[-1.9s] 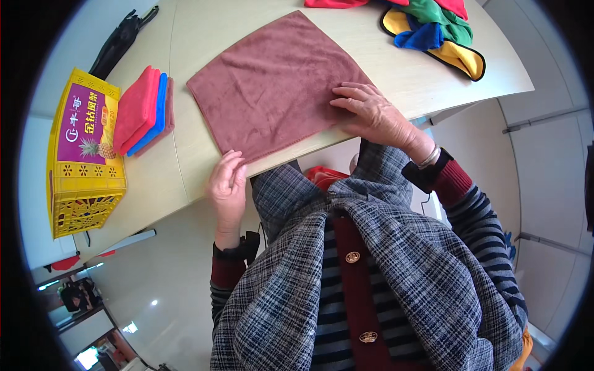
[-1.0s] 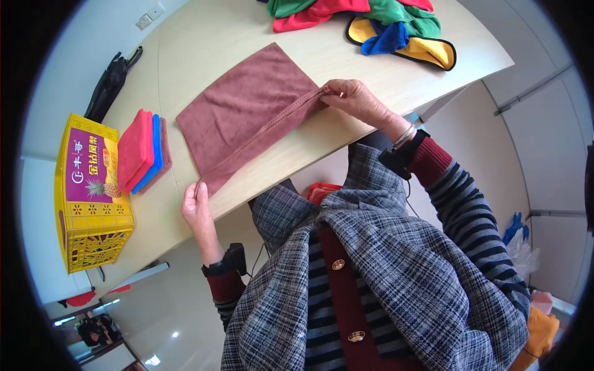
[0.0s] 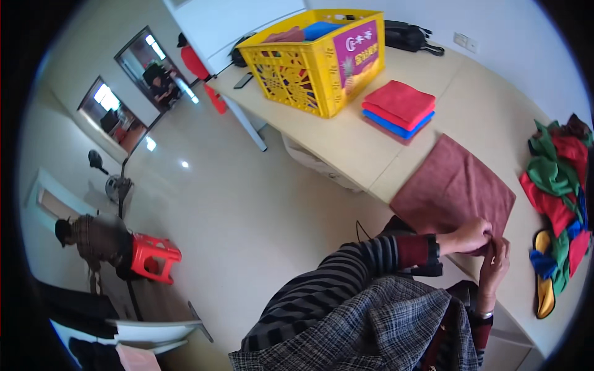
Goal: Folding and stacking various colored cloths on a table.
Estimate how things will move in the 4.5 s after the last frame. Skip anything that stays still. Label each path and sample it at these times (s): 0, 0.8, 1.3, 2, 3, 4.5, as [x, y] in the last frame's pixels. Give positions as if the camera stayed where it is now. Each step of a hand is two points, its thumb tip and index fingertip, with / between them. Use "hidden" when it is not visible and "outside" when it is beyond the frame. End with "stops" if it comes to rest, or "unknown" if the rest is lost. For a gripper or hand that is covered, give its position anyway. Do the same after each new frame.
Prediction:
mauve-brown square cloth: [455, 192] [455, 188] [455, 190] [459, 197] [473, 186] [477, 214]
left hand: [489, 236]/[489, 237] [491, 241]/[490, 239] [492, 248]/[489, 245] [485, 253]/[492, 248] [423, 170]/[423, 166] [406, 208]/[409, 206]
right hand: [494, 246]/[496, 238] [497, 248]/[498, 242] [498, 251]/[499, 247] [490, 256]/[495, 245] [525, 247]/[526, 239] [489, 282]/[491, 276]

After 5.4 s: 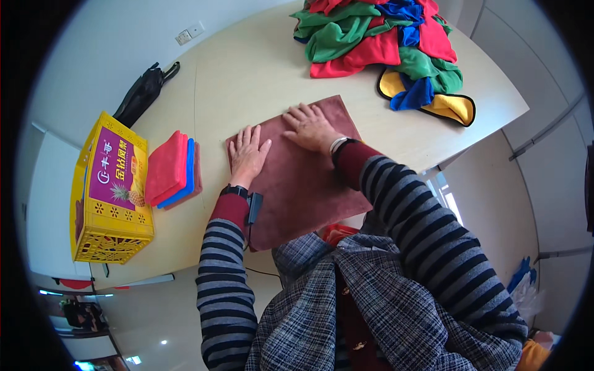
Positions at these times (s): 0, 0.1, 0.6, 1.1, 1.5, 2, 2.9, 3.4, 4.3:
left hand: [270, 144]/[256, 127] [267, 142]/[253, 126] [269, 149]/[256, 132] [275, 198]/[261, 177] [250, 213]/[235, 194] [251, 248]/[253, 227] [228, 176]/[231, 173] [229, 175]/[230, 177] [285, 155]/[284, 156]
right hand: [284, 136]/[285, 115] [295, 125]/[298, 105] [317, 128]/[325, 105] [316, 177]/[316, 152] [367, 160]/[368, 137] [381, 188]/[363, 169] [336, 131]/[342, 135] [334, 126]/[341, 125] unknown

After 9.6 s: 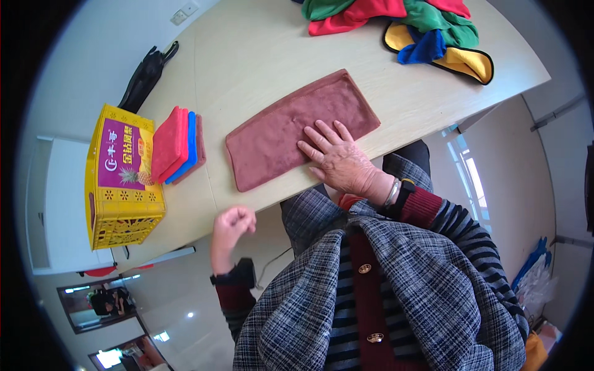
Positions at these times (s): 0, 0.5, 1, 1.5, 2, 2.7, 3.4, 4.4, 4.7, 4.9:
mauve-brown square cloth: [297, 127] [287, 133] [294, 128] [292, 128] [293, 127] [292, 128] [299, 148] stops
left hand: [248, 217]/[251, 221] [232, 185]/[228, 178] [265, 174]/[245, 156] [270, 154]/[254, 134] [267, 148]/[249, 131] [307, 165]/[294, 137] [299, 178]/[282, 152] [342, 185]/[337, 152] [342, 187]/[338, 155] [341, 188]/[338, 157]
right hand: [309, 171]/[299, 143] [309, 150]/[300, 124] [327, 122]/[328, 93] [309, 130]/[306, 101] [317, 111]/[314, 86] [308, 139]/[302, 114] [301, 176]/[291, 146] [337, 146]/[325, 120] [333, 135]/[325, 110] [338, 155]/[331, 130]

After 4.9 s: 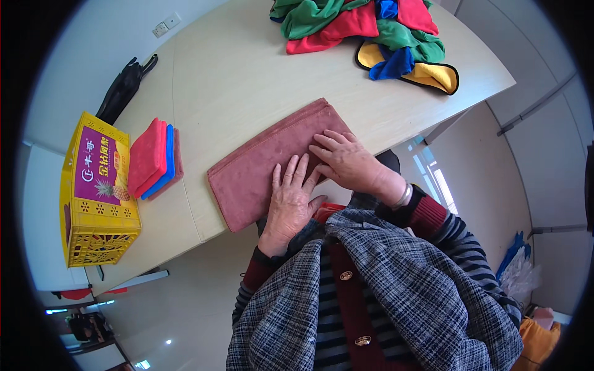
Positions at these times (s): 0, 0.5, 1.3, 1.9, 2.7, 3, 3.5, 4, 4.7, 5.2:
mauve-brown square cloth: [278, 160] [279, 161] [262, 163] [271, 153] [301, 142] [297, 139] [293, 142] [288, 146] [290, 151] [291, 151]
left hand: [322, 198]/[318, 167] [226, 199]/[214, 202] [203, 185]/[200, 167] [229, 131]/[229, 123] [293, 117]/[287, 119] [286, 152]/[274, 130] [299, 161]/[276, 129] [299, 165]/[272, 135] [297, 167]/[269, 137] [297, 175]/[268, 154]
right hand: [318, 165]/[311, 141] [288, 170]/[283, 144] [251, 157]/[250, 133] [284, 207]/[276, 177] [298, 209]/[286, 184] [301, 210]/[286, 185] [276, 141]/[274, 120] [285, 130]/[286, 109] [286, 136]/[281, 115] [294, 154]/[291, 129]

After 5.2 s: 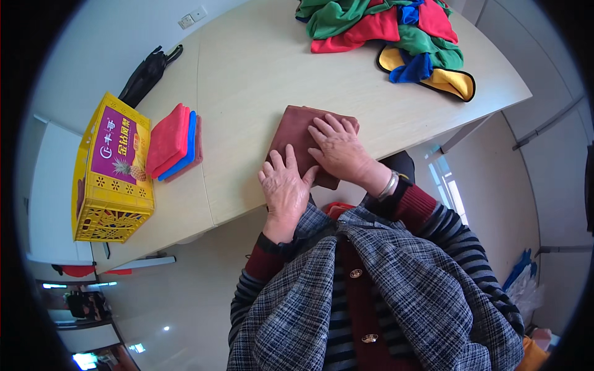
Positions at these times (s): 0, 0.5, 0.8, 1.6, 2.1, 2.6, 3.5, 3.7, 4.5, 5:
mauve-brown square cloth: [309, 144] [314, 142] [316, 142] [319, 144] [321, 143] [321, 139] [325, 140] [323, 140] [305, 148] [310, 145]
left hand: [314, 168]/[287, 146] [317, 170]/[297, 149] [321, 151]/[304, 128] [288, 121]/[283, 121] [290, 118]/[283, 121] [298, 125]/[288, 115] [329, 143]/[312, 118] [331, 144]/[312, 120] [310, 143]/[286, 124] [314, 141]/[288, 123]
right hand: [312, 148]/[310, 123] [308, 144]/[305, 121] [308, 146]/[311, 120] [323, 120]/[327, 96] [340, 107]/[337, 99] [307, 144]/[310, 118] [323, 134]/[337, 106] [321, 135]/[333, 107] [306, 140]/[311, 111] [316, 137]/[319, 108]

